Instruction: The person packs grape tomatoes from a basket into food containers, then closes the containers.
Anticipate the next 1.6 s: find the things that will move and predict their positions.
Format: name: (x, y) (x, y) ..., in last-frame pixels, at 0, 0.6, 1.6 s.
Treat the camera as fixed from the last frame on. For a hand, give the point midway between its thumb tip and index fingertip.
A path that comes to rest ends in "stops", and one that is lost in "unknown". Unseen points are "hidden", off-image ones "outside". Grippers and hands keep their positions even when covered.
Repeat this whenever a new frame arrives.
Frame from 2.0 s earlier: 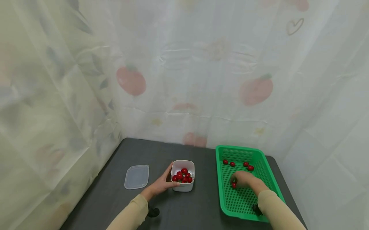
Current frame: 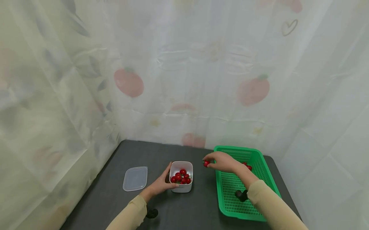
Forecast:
red grape tomato: (206, 164) (192, 165) (185, 170)
right hand: (201, 164) (188, 165) (181, 172)

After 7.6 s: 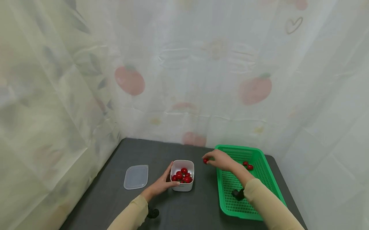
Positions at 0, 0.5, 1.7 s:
red grape tomato: (205, 160) (192, 162) (187, 164)
right hand: (201, 162) (187, 164) (182, 168)

